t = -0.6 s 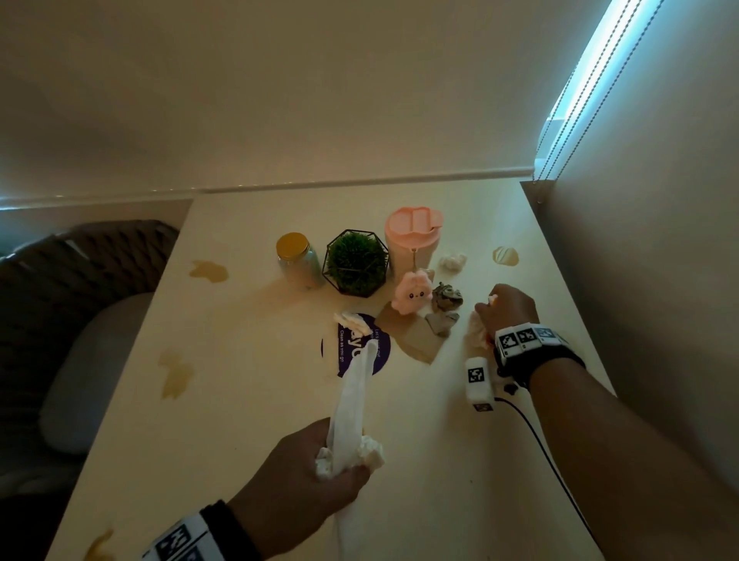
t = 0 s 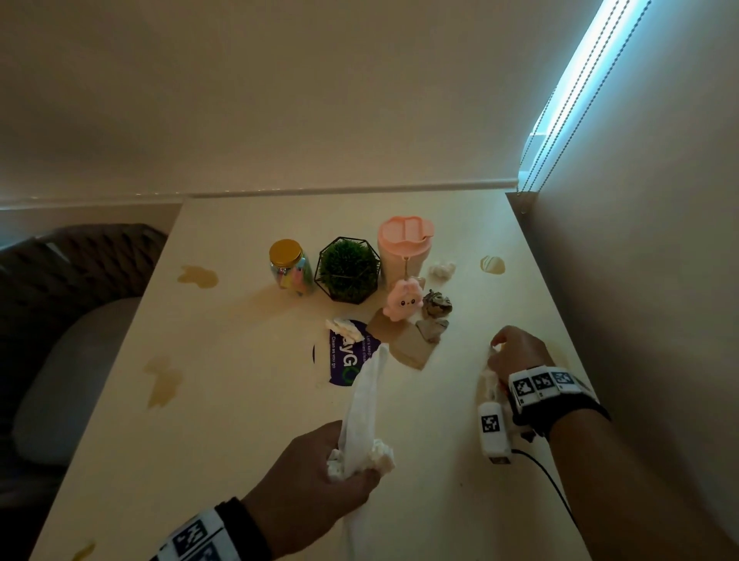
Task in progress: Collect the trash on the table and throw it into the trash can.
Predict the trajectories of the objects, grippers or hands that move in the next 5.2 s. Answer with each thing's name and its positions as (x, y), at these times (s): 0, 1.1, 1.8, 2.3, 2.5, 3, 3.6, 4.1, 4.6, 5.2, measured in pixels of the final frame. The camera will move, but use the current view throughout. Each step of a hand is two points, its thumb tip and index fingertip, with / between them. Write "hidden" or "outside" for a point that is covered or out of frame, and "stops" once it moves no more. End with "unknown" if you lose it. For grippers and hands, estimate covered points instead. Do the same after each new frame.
long white wrapper with tissue: (361, 434) (362, 325) (17, 454) outside outside outside outside outside outside hidden
crumpled tissue with red wrapper: (491, 376) (476, 405) (262, 455) outside outside outside outside outside outside hidden
small twisted white paper scrap: (344, 330) (356, 346) hidden hidden hidden hidden hidden hidden hidden hidden
left hand: (379, 475)/(374, 451) (353, 356)/(351, 326) (45, 490)/(24, 467) outside outside outside outside outside outside (196, 518)/(211, 491)
right hand: (498, 357)/(494, 347) (460, 367)/(459, 371) (221, 419)/(223, 414) outside outside outside outside outside outside (429, 546)/(423, 535)

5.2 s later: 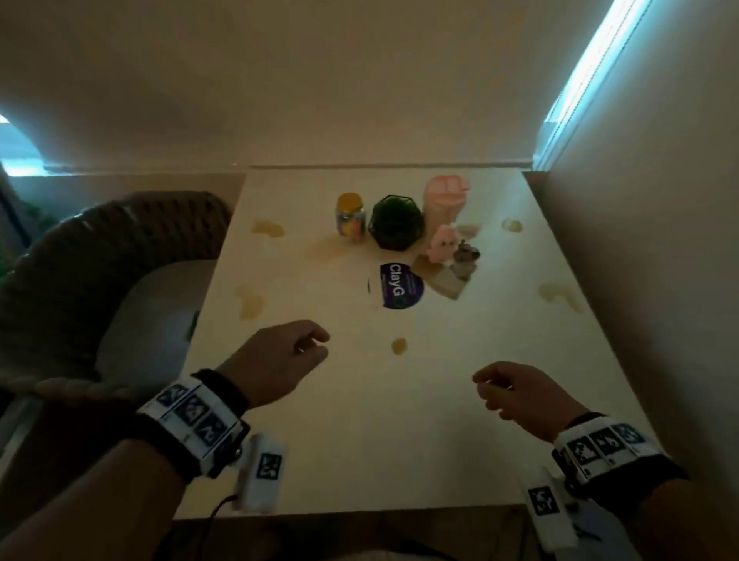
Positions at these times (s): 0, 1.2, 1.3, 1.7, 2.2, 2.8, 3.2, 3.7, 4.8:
brown cardboard piece: (440, 276) (446, 299) (446, 300) (451, 309) (455, 308) (455, 311) (462, 300) (399, 275) outside
crumpled gray paper scrap: (463, 270) (470, 262) (465, 267) (470, 275) (480, 247) (469, 253) (462, 240) (482, 236) (18, 533)
crumpled printed paper ball: (466, 251) (466, 251) (466, 251) (466, 251) (466, 251) (474, 250) (465, 236) (490, 235) (36, 519)
left hand: (326, 347)/(330, 338) (434, 274)/(420, 281) (438, 276)/(419, 270) (452, 291)/(420, 270) (453, 303)/(442, 277) (455, 308)/(442, 284) (456, 294)/(452, 292) (416, 265)/(409, 270) outside
right hand: (479, 388)/(474, 384) (460, 260)/(463, 258) (457, 265)/(464, 268) (465, 275)/(480, 271) (466, 251)/(479, 234) (470, 259)/(474, 252) (459, 245)/(466, 241) (483, 249)/(486, 237) (16, 539)/(25, 527)

